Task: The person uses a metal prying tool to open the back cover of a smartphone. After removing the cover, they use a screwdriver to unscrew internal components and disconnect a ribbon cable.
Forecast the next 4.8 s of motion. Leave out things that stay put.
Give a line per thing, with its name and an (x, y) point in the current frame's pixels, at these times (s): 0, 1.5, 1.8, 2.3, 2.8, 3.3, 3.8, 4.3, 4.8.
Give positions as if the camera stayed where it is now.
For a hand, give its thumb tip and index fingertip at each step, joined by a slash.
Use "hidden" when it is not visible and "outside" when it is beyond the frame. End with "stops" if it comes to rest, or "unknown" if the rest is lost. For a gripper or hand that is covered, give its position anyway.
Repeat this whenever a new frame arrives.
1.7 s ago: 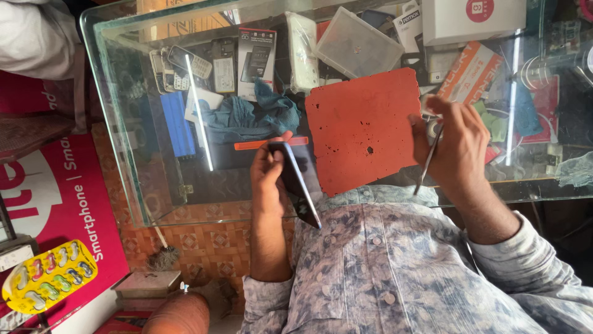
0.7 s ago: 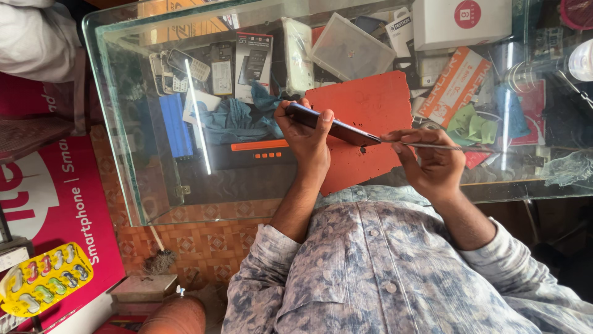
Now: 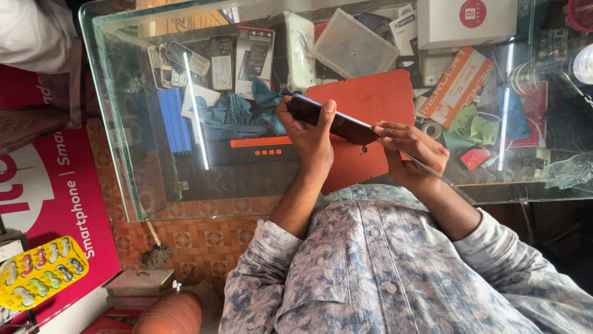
smartphone: (334, 122) (331, 120) (330, 118) (337, 120) (340, 124) (339, 124) (346, 127) (365, 142) (367, 143)
blue-lilac phone back cover: (337, 114) (332, 109) (330, 106) (339, 113) (340, 118) (339, 118) (346, 125) (365, 140) (367, 141)
thin metal prying tool: (429, 170) (423, 164) (406, 176) (416, 134) (434, 176) (420, 165) (426, 125) (501, 171) (495, 169)
left hand: (329, 105)/(297, 96) (340, 108)/(303, 99) (343, 109)/(306, 100) (357, 120)/(314, 101) (361, 124)/(315, 106) (366, 129)/(326, 107) (371, 130)/(337, 115) (392, 143)/(352, 128) (391, 145)/(355, 131)
right hand: (381, 136)/(387, 141) (371, 133)/(385, 135) (368, 127)/(380, 139) (384, 125)/(393, 125) (402, 146)/(414, 144) (375, 133)/(394, 141) (389, 124)/(404, 129) (422, 150)/(433, 148) (420, 150)/(430, 150)

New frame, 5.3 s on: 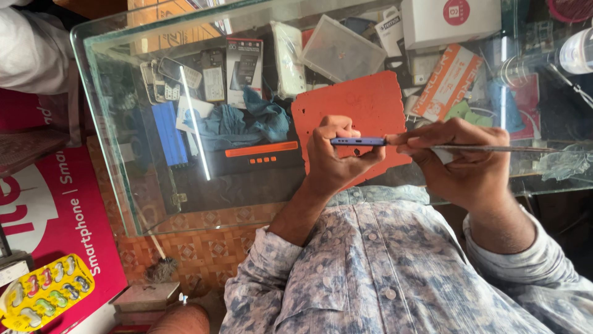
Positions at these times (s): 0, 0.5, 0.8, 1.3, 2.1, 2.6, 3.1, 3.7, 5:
smartphone: (359, 142) (354, 132) (354, 130) (356, 131) (364, 140) (367, 141) (371, 141) (336, 131) (320, 122)
blue-lilac phone back cover: (359, 140) (354, 130) (354, 128) (356, 129) (364, 137) (367, 139) (372, 138) (338, 122) (323, 120)
thin metal prying tool: (477, 148) (445, 206) (476, 140) (469, 153) (450, 140) (464, 159) (478, 179) (417, 185) (423, 149)
left hand: (385, 142)/(344, 130) (382, 138)/(340, 123) (384, 138)/(342, 120) (387, 136)/(347, 123) (394, 145)/(353, 118) (395, 152)/(369, 120) (409, 152)/(376, 122) (310, 121)/(302, 115) (323, 113)/(279, 102)
right hand: (410, 140)/(416, 141) (398, 142)/(398, 150) (411, 130)/(424, 130) (405, 137)/(418, 139) (410, 129)/(430, 110) (372, 169)/(392, 177) (390, 147)/(401, 149) (392, 148)/(406, 157) (393, 136)/(398, 140)

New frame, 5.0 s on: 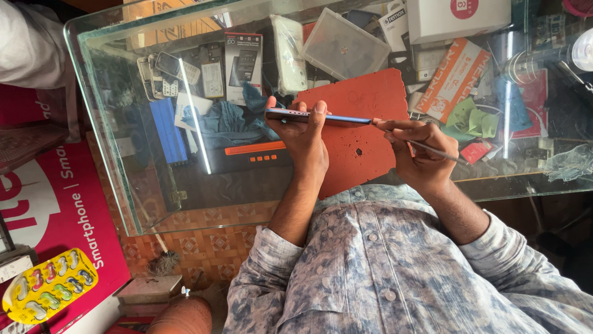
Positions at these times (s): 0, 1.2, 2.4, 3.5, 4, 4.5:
smartphone: (319, 118) (324, 111) (329, 112) (327, 117) (332, 122) (331, 121)
blue-lilac phone back cover: (322, 116) (326, 106) (335, 101) (330, 106) (330, 111) (334, 111)
thin metal prying tool: (423, 146) (436, 159) (370, 184) (397, 159) (412, 174) (368, 203)
left hand: (322, 109)/(278, 97) (363, 123)/(284, 88) (367, 125)/(300, 97) (366, 127)/(305, 100) (374, 133)/(314, 107) (364, 133)/(319, 110)
right hand: (393, 132)/(399, 137) (383, 131)/(392, 134) (359, 136)/(361, 142) (363, 128)/(371, 136) (354, 136)/(367, 142) (349, 145)/(363, 160)

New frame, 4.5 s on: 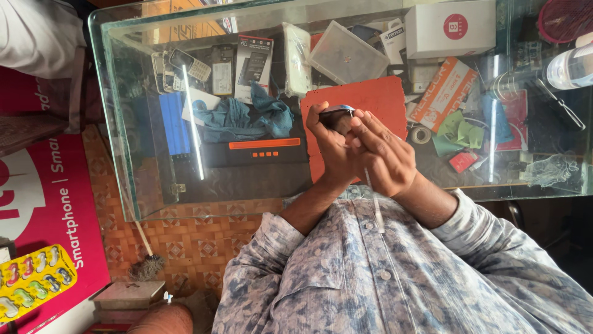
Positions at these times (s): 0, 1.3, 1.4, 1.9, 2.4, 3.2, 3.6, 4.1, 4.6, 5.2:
smartphone: (336, 118) (368, 138) (368, 138) (369, 131) (371, 134) (367, 140) (375, 151) (387, 159) (384, 158) (370, 149)
blue-lilac phone back cover: (339, 109) (368, 136) (368, 136) (369, 129) (371, 132) (367, 138) (375, 149) (387, 156) (384, 155) (370, 147)
thin metal prying tool: (372, 188) (489, 153) (490, 153) (429, 202) (421, 174) (441, 207) (443, 226) (492, 211) (480, 229) (395, 214)
left hand: (366, 131)/(325, 107) (396, 146)/(357, 125) (396, 146)/(356, 124) (396, 137)/(359, 120) (397, 148)/(360, 125) (398, 159)/(361, 132) (402, 163)/(371, 139) (408, 168)/(379, 144) (405, 165)/(378, 142) (392, 151)/(373, 137)
right hand: (356, 135)/(368, 149) (428, 137)/(441, 138) (428, 139)/(440, 140) (407, 142)/(420, 167) (399, 146)/(414, 165) (393, 146)/(405, 154) (397, 162)/(413, 172) (416, 165)/(436, 166) (412, 181)/(420, 178) (381, 171)/(382, 170)

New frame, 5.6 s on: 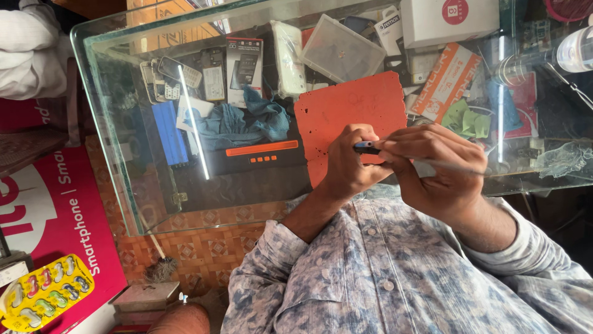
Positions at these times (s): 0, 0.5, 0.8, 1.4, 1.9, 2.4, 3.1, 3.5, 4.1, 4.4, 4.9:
smartphone: (366, 148) (336, 147) (328, 145) (331, 140) (352, 131) (362, 116) stops
blue-lilac phone back cover: (365, 145) (337, 136) (336, 128) (345, 124) (358, 111) (358, 133) (359, 159) stops
thin metal prying tool: (435, 163) (387, 146) (358, 150) (364, 134) (370, 120) (385, 133) (383, 147) (377, 158) (348, 154) (348, 154) (372, 167)
left hand: (403, 156)/(372, 134) (336, 151)/(311, 89) (311, 138)/(312, 83) (292, 123)/(314, 94) (321, 124)/(320, 108) (341, 142)/(323, 114) (323, 166)/(327, 157) (326, 166)/(327, 158) (322, 166)/(327, 157) (321, 166)/(327, 158) (328, 170)/(333, 159)
right hand: (387, 146)/(393, 148) (371, 164)/(380, 132) (355, 166)/(359, 132) (364, 157)/(371, 134) (381, 141)/(388, 114) (372, 156)/(383, 142) (375, 150)/(375, 146) (368, 155)/(361, 150) (352, 177)/(351, 166) (351, 174)/(350, 159) (364, 182)/(359, 159)

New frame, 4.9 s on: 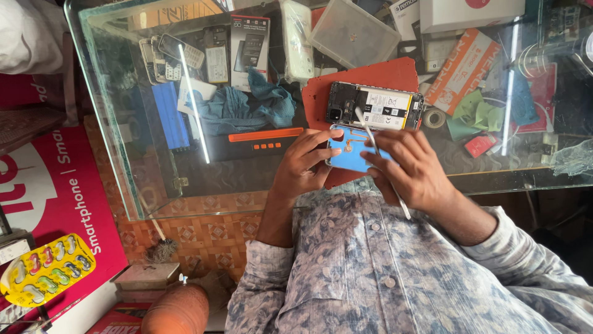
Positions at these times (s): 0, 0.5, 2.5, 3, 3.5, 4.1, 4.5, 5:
blue-lilac phone back cover: (361, 151) (456, 95) (491, 108) stops
thin metal prying tool: (380, 160) (497, 83) (455, 107) stops
small orange screwdriver: hidden hidden hidden hidden (563, 52) (406, 134) (400, 132) (374, 126)
left hand: (331, 161)/(338, 150) (348, 126)/(317, 86) (357, 133)/(342, 95) (360, 135)/(344, 97) (360, 134)/(344, 96) (355, 124)/(345, 91) (362, 131)/(347, 92) (359, 135)/(345, 93)
right hand: (369, 175)/(366, 151) (432, 114)/(476, 85) unknown

